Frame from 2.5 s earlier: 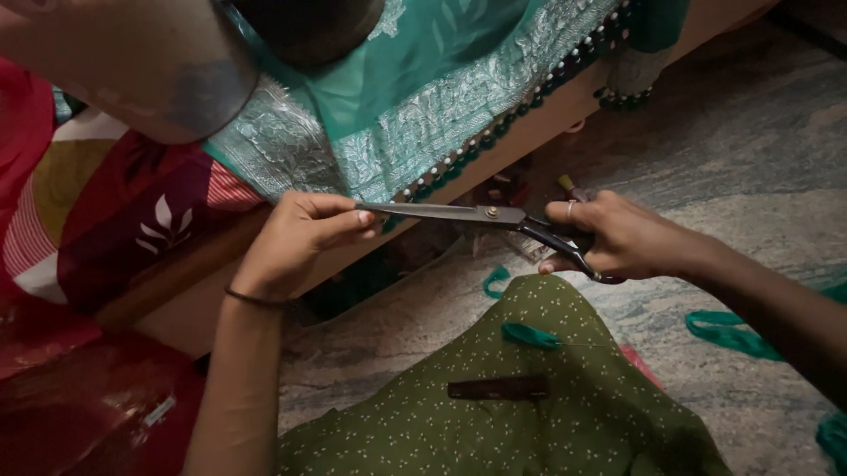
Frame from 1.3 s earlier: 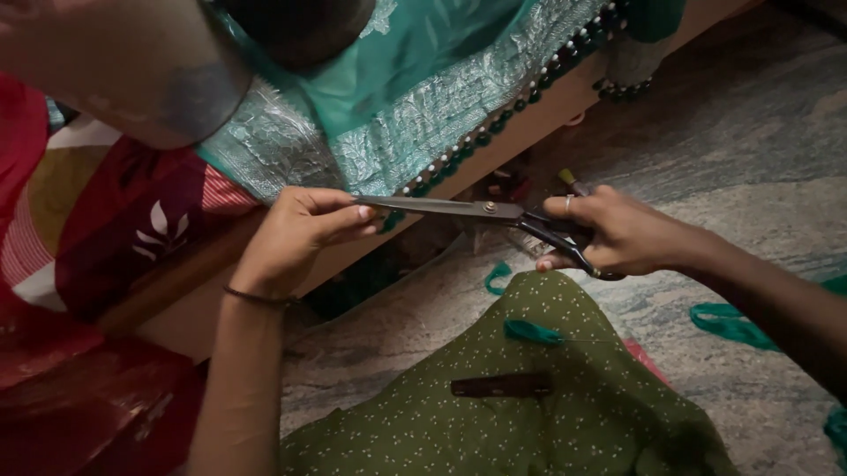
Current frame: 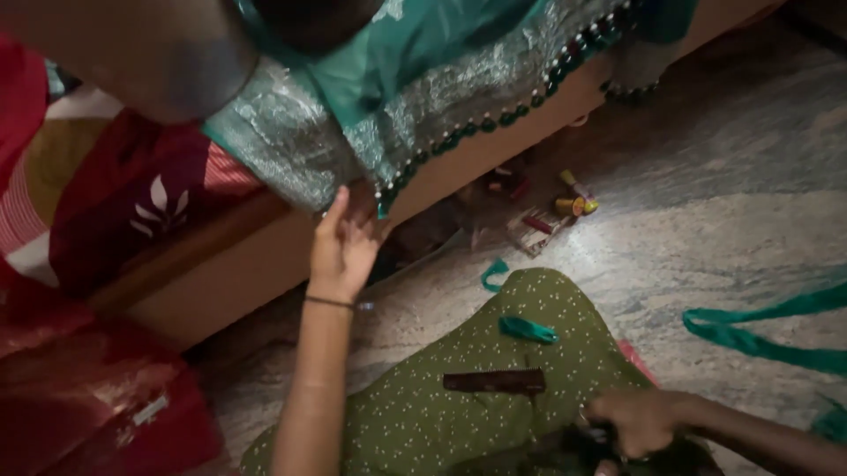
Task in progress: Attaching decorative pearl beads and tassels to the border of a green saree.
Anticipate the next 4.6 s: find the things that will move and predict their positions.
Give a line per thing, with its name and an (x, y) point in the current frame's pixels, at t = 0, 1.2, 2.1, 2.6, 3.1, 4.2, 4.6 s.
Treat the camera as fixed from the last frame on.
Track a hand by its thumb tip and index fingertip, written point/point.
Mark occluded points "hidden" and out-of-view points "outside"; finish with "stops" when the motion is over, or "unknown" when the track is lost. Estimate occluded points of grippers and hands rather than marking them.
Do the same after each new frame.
large black-handled scissors: (569, 456) (568, 262) (561, 217) hidden hidden (543, 458) (543, 458)
green saree with beaded silver border: (423, 73) (410, 104) (440, 91) (475, 45) (479, 54) (424, 93) (411, 78)
left hand: (345, 202)/(363, 189) (393, 213)/(394, 204) (404, 227)/(408, 208) (373, 193)/(415, 198) (414, 216)/(432, 213) (402, 250)/(418, 223) (419, 224)/(433, 210)
right hand: (603, 475)/(599, 441) (614, 285)/(611, 259) (618, 240)/(623, 209) (601, 420)/(608, 395) unknown

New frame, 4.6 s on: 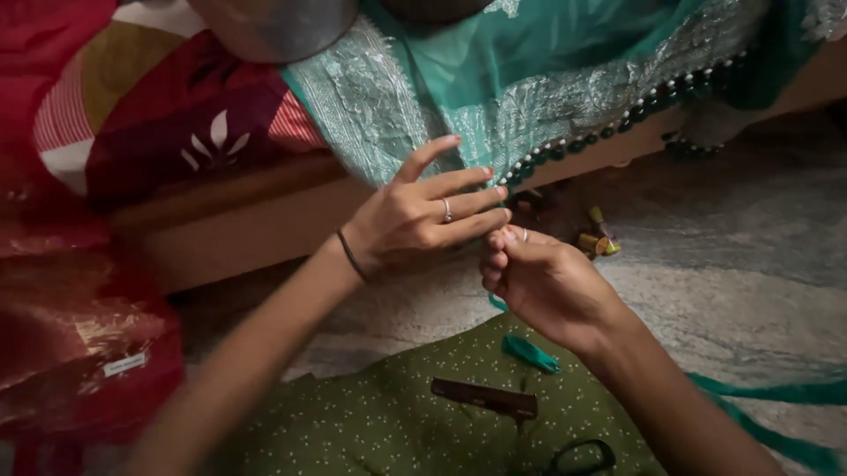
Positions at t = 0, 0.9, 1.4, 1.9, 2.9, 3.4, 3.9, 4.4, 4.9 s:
large black-handled scissors: (559, 467) hidden hidden hidden (567, 208) (565, 207) (562, 208) (583, 212) (565, 225)
green saree with beaded silver border: (523, 73) (532, 72) (536, 70) (527, 72) (501, 78) stops
left hand: (487, 218)/(507, 208) (483, 222)/(505, 217) (489, 213)/(509, 203) (478, 168)/(495, 159) (444, 160)/(459, 162) (443, 165)/(459, 164) (442, 165)/(460, 166) (442, 170)/(454, 166) (431, 175)/(443, 167)
right hand: (507, 233)/(501, 242) (519, 405)/(522, 421) unknown

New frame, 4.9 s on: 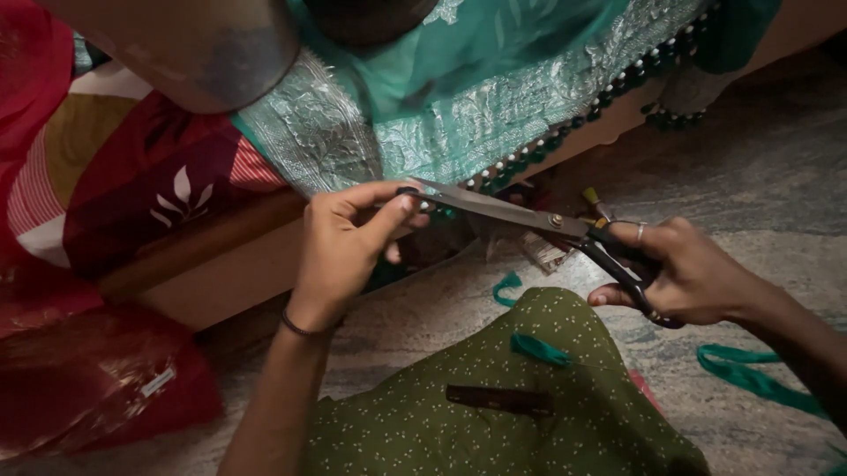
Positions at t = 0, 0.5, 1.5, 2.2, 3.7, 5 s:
large black-handled scissors: (560, 225) (551, 224) (547, 211) (562, 207) (552, 200) (557, 195)
green saree with beaded silver border: (467, 79) (463, 83) (455, 82) (463, 81) (461, 85) (452, 86)
left hand: (408, 198)/(419, 186) (407, 203)/(420, 193) (399, 204)/(412, 195) (403, 207)/(414, 199) (404, 208)/(416, 199) (401, 214)/(413, 213)
right hand: (591, 305)/(594, 267) (584, 296)/(581, 261) (597, 275)/(591, 244) (614, 281)/(614, 246) (621, 252)/(616, 231) (623, 255)/(619, 219)

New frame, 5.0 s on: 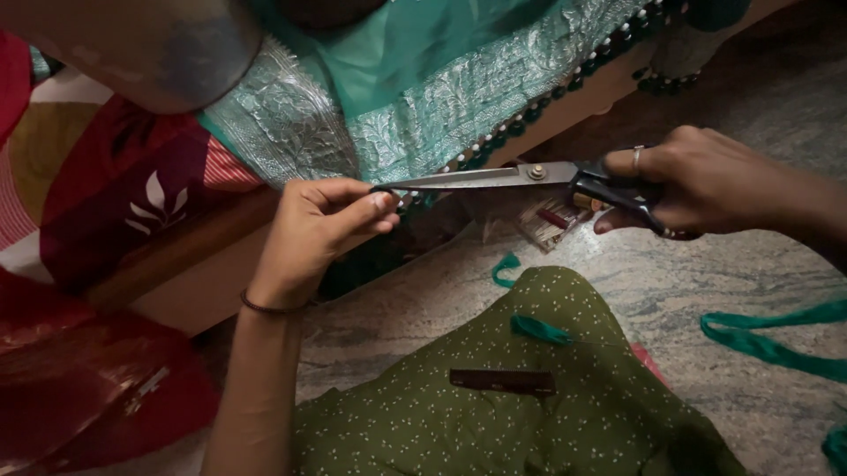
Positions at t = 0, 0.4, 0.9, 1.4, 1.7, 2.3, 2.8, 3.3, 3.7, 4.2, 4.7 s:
large black-handled scissors: (543, 173) (539, 178) (544, 181) (542, 179) (543, 181) (562, 195) (582, 432) (569, 468) (572, 459) outside outside
green saree with beaded silver border: (426, 66) (439, 65) (436, 70) (437, 70) (436, 69) (436, 57) (437, 66) (426, 75) (479, 80) stops
left hand: (381, 201)/(393, 200) (382, 205)/(393, 202) (386, 207)/(397, 206) (388, 209)/(397, 207) (384, 210)/(394, 207) (420, 269)/(432, 231) (360, 185)/(378, 185) (410, 203)/(412, 193) (443, 308)/(441, 297) (486, 314)/(487, 304) (398, 200)/(402, 190)
right hand: (612, 230)/(606, 193) (631, 214)/(600, 179) (616, 235)/(606, 194) (624, 217)/(605, 189) (627, 224)/(600, 186) (629, 246)/(620, 210) (618, 450)/(618, 413) (621, 453)/(628, 451) (619, 460)/(622, 453) (625, 355)/(620, 342) (551, 322)/(555, 316)

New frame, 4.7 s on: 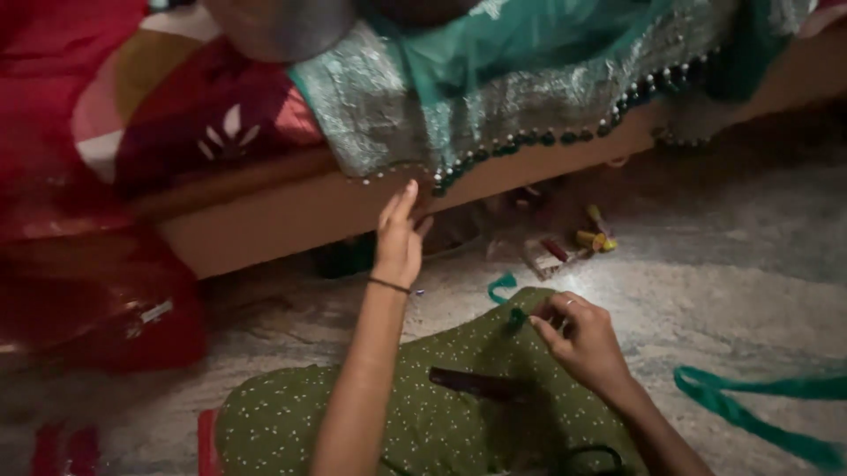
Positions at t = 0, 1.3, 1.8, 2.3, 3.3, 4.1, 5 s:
green saree with beaded silver border: (519, 73) (474, 55) (422, 71) (409, 73) (418, 57) (414, 61) (413, 67)
small green thread bundle with needle: (516, 320) (483, 338) (395, 249) (383, 243) hidden hidden hidden
left hand: (412, 190)/(415, 182) (411, 207)/(414, 203) (403, 206)/(407, 207) (399, 209)/(403, 209) (404, 208)/(402, 207) (406, 209)/(409, 208) (405, 208)/(409, 205)
right hand: (536, 320)/(540, 316) (501, 324)/(503, 317) (433, 227)/(431, 219) (410, 202)/(406, 197) (421, 204)/(415, 197) stops

